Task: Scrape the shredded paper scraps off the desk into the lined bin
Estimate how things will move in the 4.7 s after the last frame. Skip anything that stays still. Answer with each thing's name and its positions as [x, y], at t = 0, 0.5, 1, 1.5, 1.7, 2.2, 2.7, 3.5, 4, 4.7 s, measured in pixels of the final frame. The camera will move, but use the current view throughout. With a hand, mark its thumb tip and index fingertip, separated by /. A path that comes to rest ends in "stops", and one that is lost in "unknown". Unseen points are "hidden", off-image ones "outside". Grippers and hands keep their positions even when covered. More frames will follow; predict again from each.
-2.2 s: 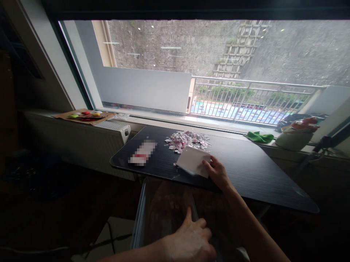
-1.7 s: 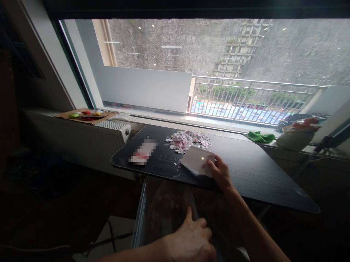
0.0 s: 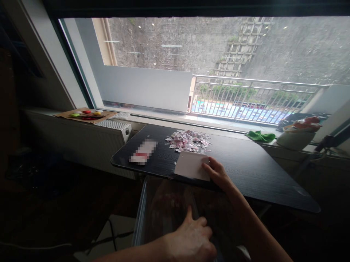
white plastic scraper: [192, 166] [194, 164] [194, 159] [193, 159] [194, 160] [187, 155] [195, 154] [204, 165] [202, 167] [212, 172]
clear plastic bin: [164, 216] [163, 216] [163, 215] [163, 215] [163, 216] [168, 214] [165, 216] [163, 216] [161, 218] [160, 222]
lined bin: [220, 228] [220, 228] [221, 228] [221, 228] [221, 228] [225, 228] [226, 229] [227, 236] [227, 239] [223, 228]
left hand: [211, 260]/[205, 260] [209, 259]/[203, 259] [208, 259]/[204, 259] [209, 260]/[204, 259] [208, 259]/[203, 258] [209, 257]/[203, 254] [210, 255]/[203, 252] [206, 253]/[201, 255] [206, 257]/[200, 255] [205, 249]/[196, 251]
right hand: [201, 164]/[202, 165] [204, 161]/[201, 161] [204, 161]/[202, 157] [201, 161]/[201, 159] [204, 162]/[204, 162] [198, 157]/[195, 155] [207, 158]/[206, 157] [211, 165]/[213, 164] [209, 165]/[210, 164] [222, 169]/[223, 172]

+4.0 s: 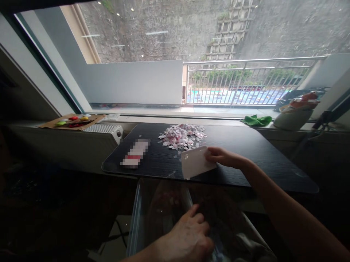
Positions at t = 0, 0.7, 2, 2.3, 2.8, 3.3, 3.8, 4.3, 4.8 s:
white plastic scraper: [197, 162] [208, 166] [222, 178] [213, 159] [198, 152] [190, 154] [192, 157] [188, 161] [181, 163]
clear plastic bin: [161, 218] [160, 222] [155, 214] [175, 217] [173, 220] [176, 220] [174, 218] [175, 218] [168, 216]
lined bin: [227, 230] [224, 219] [219, 227] [243, 236] [235, 231] [235, 229] [235, 231] [236, 233] [229, 231]
left hand: [208, 251]/[202, 250] [207, 241]/[198, 245] [200, 241]/[197, 244] outside outside outside outside outside [212, 253]/[210, 255]
right hand: [204, 159]/[206, 158] [218, 161]/[220, 164] [232, 177]/[234, 179] [223, 162]/[223, 163] [206, 154]/[208, 155] [199, 156]/[198, 155] [202, 159]/[200, 158] [198, 164]/[197, 163] [194, 166]/[194, 166]

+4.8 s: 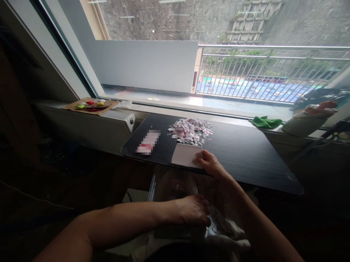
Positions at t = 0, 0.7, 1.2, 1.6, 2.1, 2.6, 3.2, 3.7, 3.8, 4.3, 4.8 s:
white plastic scraper: [187, 156] [200, 151] [201, 153] [202, 153] [219, 143] [217, 140] [216, 145] [211, 147] [213, 145] [210, 144] [209, 143]
clear plastic bin: [172, 195] [166, 198] [165, 197] [165, 204] [175, 195] [169, 192] [165, 191] stops
lined bin: [220, 212] [213, 212] [212, 209] [219, 204] [229, 212] [220, 210] [219, 209] [218, 208] [218, 208] [217, 208] [215, 204]
left hand: [204, 224]/[202, 225] [189, 215]/[188, 216] [185, 206]/[186, 212] [185, 198]/[189, 203] [201, 215]/[200, 218] [196, 212]/[194, 212] [195, 211]/[191, 211] [194, 211]/[191, 211] [193, 210]/[190, 211] [192, 208]/[190, 210] [192, 206]/[189, 208]
right hand: [198, 159]/[198, 159] [208, 156]/[208, 156] [210, 157]/[210, 157] [210, 157]/[209, 154] [224, 149]/[225, 149] [224, 144]/[225, 143] [224, 148]/[223, 147] [220, 150]/[218, 148] [221, 148]/[219, 146] [221, 146]/[220, 146] [216, 145]/[216, 145]

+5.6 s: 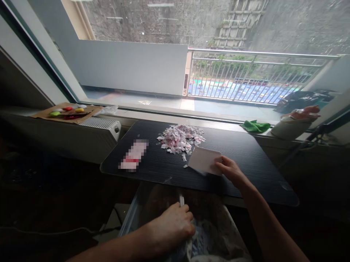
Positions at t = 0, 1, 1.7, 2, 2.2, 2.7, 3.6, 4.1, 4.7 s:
white plastic scraper: [205, 162] [202, 163] [195, 161] [194, 170] [198, 177] [203, 153] [194, 155] [191, 158] [210, 167]
clear plastic bin: [153, 214] [149, 214] [145, 214] [144, 214] [145, 214] [158, 216] [157, 216] [157, 217] [154, 216]
lined bin: [213, 230] [211, 228] [205, 222] [204, 221] [205, 221] [218, 234] [216, 230] [215, 231] [212, 230]
left hand: [187, 234]/[185, 236] [184, 231]/[181, 234] [177, 224]/[177, 229] [176, 223]/[176, 228] [177, 225]/[177, 229] [192, 234]/[189, 236] [191, 234]/[189, 237] [191, 234]/[188, 237] [189, 231]/[187, 234]
right hand: [214, 162]/[213, 159] [210, 165]/[207, 161] [204, 162]/[201, 160] [203, 171]/[199, 168] [207, 176]/[204, 173] [210, 157]/[209, 153] [201, 157]/[200, 153] [203, 160]/[200, 157] [218, 169]/[216, 166]

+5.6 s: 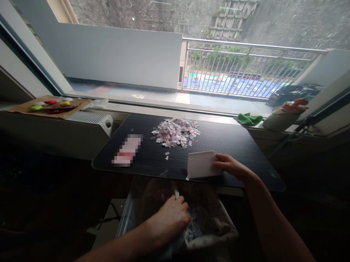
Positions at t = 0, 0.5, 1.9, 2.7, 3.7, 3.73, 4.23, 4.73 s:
white plastic scraper: [203, 164] [200, 160] [186, 147] [183, 164] [194, 157] [197, 159] [204, 161] [206, 168]
clear plastic bin: [150, 210] [150, 210] [160, 214] [161, 210] [155, 209] stops
lined bin: [207, 217] [207, 218] [215, 224] [214, 219] [211, 220] stops
left hand: [185, 220]/[182, 224] [185, 220]/[182, 224] [193, 230]/[190, 232] [193, 229]/[191, 230] [188, 226]/[187, 227] [188, 225]/[187, 227] [188, 222]/[186, 224] [188, 221]/[185, 224]
right hand: [211, 165]/[208, 162] [209, 160]/[208, 158] [193, 150]/[193, 146] [193, 166]/[192, 164] [203, 160]/[203, 158] [207, 161]/[207, 159] [213, 164]/[214, 163] [214, 170]/[212, 167]

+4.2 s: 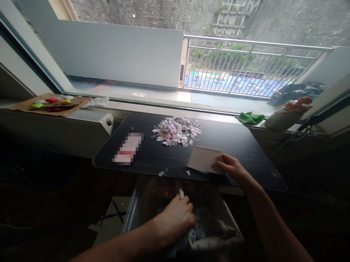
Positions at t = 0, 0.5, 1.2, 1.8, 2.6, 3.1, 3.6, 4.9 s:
white plastic scraper: [205, 160] [207, 167] [177, 163] [207, 139] [191, 153] [185, 160] [181, 162] [193, 145]
right hand: [214, 163]/[215, 162] [215, 169]/[213, 166] [188, 164]/[189, 164] [211, 145]/[212, 144] [199, 158]/[199, 157] [193, 163]/[194, 164] [190, 168]/[192, 170] [202, 149]/[201, 147]

